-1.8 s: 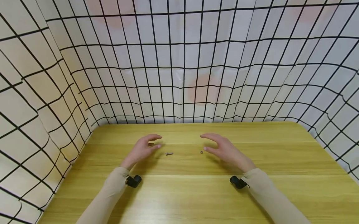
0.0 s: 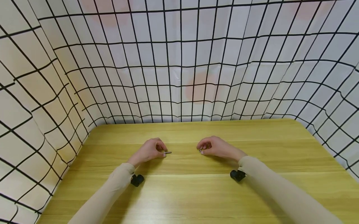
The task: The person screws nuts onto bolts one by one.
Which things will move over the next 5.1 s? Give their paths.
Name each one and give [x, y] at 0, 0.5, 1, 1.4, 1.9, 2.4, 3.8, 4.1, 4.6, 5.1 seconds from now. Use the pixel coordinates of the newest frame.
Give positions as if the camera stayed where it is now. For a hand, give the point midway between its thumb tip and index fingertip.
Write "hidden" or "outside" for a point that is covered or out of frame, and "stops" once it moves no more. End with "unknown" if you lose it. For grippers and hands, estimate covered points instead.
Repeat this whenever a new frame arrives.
small metal bolt: [168, 152] [168, 152] [168, 152] [168, 151] [169, 150] [169, 146] [170, 138] [171, 136] [172, 136] [172, 131]
small metal nut: [200, 151] [199, 151] [199, 150] [199, 151] [199, 150] [199, 150] [197, 143] [196, 142] [195, 139] [196, 133]
left hand: [174, 152] [174, 152] [174, 151] [173, 150] [174, 149] [174, 145] [176, 138] [176, 136] [177, 135] [176, 132]
right hand: [205, 150] [205, 150] [205, 150] [205, 150] [205, 150] [205, 150] [203, 144] [202, 142] [202, 139] [202, 135]

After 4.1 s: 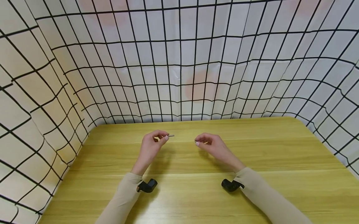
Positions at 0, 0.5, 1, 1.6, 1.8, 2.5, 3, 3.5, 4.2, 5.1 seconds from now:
small metal bolt: [171, 136] [172, 135] [172, 131] [172, 130] [173, 130] [174, 128] [175, 126] [177, 125] [180, 124] [180, 126]
small metal nut: [196, 141] [195, 138] [195, 133] [195, 130] [194, 129] [192, 126] [190, 125] [187, 125] [185, 123] [184, 126]
left hand: [176, 135] [177, 135] [176, 131] [177, 130] [177, 129] [179, 127] [179, 125] [181, 124] stops
right hand: [202, 141] [202, 138] [202, 134] [202, 131] [201, 131] [199, 127] [197, 126] [194, 125] [192, 124] [190, 126]

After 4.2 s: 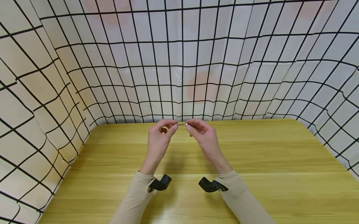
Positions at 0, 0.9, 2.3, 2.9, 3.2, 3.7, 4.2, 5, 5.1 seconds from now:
small metal bolt: [181, 124] [181, 126] [184, 128] stops
small metal nut: [187, 124] [185, 126] [187, 128] [190, 130] stops
left hand: [185, 123] [185, 125] [188, 127] stops
right hand: [194, 125] [192, 127] [194, 130] [197, 131] [197, 131] [195, 127] [195, 130] stops

